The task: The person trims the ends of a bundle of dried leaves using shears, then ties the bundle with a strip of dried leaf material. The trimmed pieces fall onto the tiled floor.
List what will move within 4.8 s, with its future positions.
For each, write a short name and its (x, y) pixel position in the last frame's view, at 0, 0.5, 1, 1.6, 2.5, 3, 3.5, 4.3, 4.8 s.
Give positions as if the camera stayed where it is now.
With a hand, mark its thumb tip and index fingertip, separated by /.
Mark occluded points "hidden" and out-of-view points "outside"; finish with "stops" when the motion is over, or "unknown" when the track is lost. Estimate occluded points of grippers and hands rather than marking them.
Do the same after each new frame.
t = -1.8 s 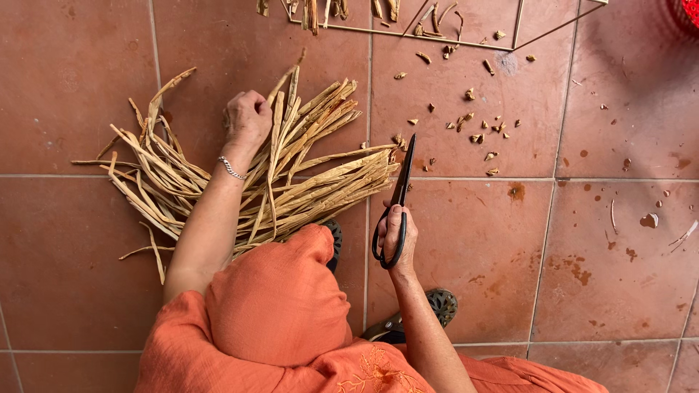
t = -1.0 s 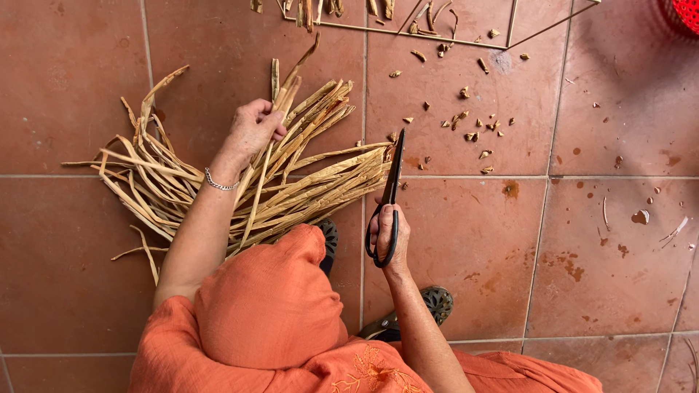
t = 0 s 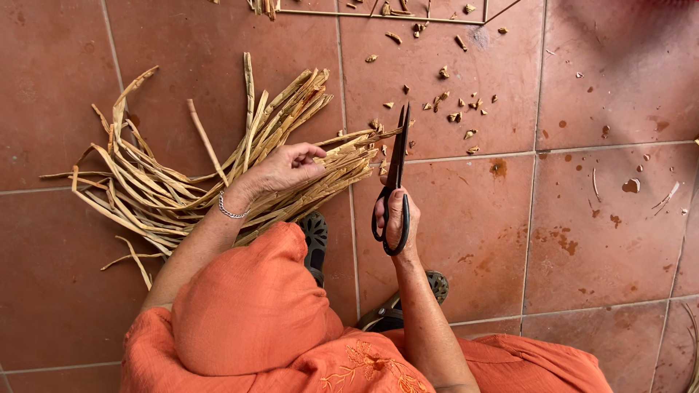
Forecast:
black shears: (394, 183) (380, 188) (383, 190) (373, 193) (381, 197) (388, 187) (363, 193) (385, 190) (375, 192)
left hand: (320, 173)/(324, 157) (302, 160)/(310, 149) (325, 175)/(321, 164) (341, 166)/(341, 167) (346, 173)/(343, 175) (273, 117)/(267, 118) (327, 152)/(324, 154) (338, 157)/(329, 150) (304, 176)/(307, 165)
right hand: (400, 190)/(382, 180) (388, 198)/(371, 185) (387, 197)/(372, 187) (373, 203)/(366, 187) (380, 199)/(367, 201) (381, 196)/(380, 184) (368, 202)/(360, 186) (386, 196)/(372, 197) (371, 199)/(360, 199)

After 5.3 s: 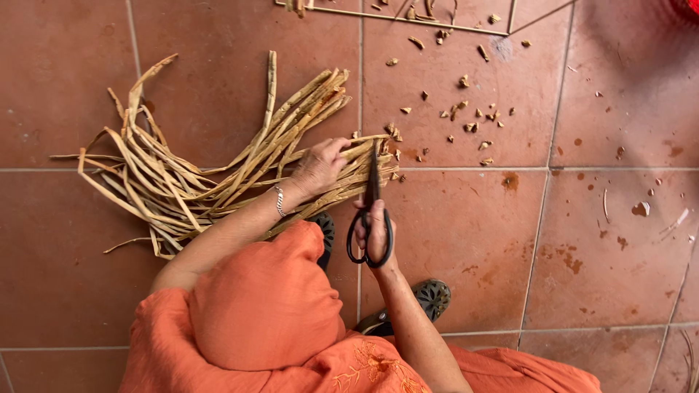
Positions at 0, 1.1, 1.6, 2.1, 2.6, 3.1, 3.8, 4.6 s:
left hand: (345, 160)/(349, 149) (349, 164)/(345, 161) (355, 175)/(350, 170) (318, 119)/(310, 110) (341, 159)/(334, 156) (347, 168)/(339, 165) (330, 142)/(323, 133) (337, 161)/(336, 151)
right hand: (380, 202)/(356, 207) (377, 203)/(370, 190) (385, 201)/(371, 202) (375, 206)/(363, 200) (369, 206)/(367, 188) (380, 202)/(365, 201) (376, 203)/(367, 190) (380, 203)/(369, 200)

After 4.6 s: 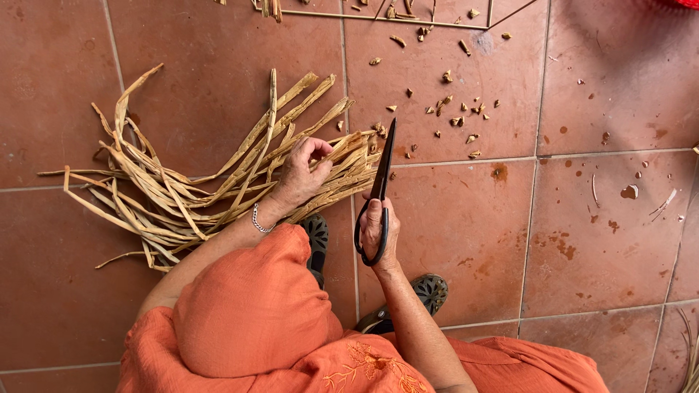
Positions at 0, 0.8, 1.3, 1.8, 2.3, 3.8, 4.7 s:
black shears: (378, 194) (364, 197) (370, 191) (371, 191) (376, 195) (355, 199) (362, 196)
left hand: (329, 161)/(328, 152) (322, 141)/(317, 138) (332, 170)/(329, 167) (333, 168)/(331, 164) (335, 173)/(333, 171) (331, 158)/(330, 157) (330, 150)/(331, 143)
right hand: (375, 201)/(364, 199) (366, 202)/(352, 200) (366, 199)/(361, 196) (374, 199)/(359, 193) (385, 200)/(361, 201) (357, 205)/(349, 203) (359, 202)/(353, 204)

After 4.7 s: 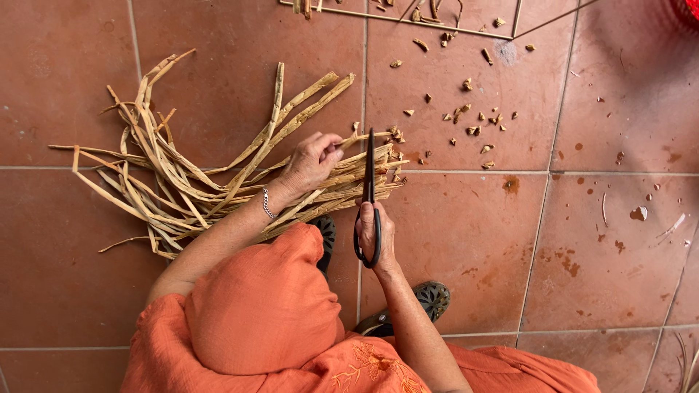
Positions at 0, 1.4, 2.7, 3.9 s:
left hand: (339, 150)/(340, 143) (347, 161)/(348, 161) (336, 165)/(334, 165) (332, 156)/(329, 158)
right hand: (365, 204)/(358, 205) (373, 201)/(365, 202) (375, 201)/(372, 193) (374, 201)/(370, 187)

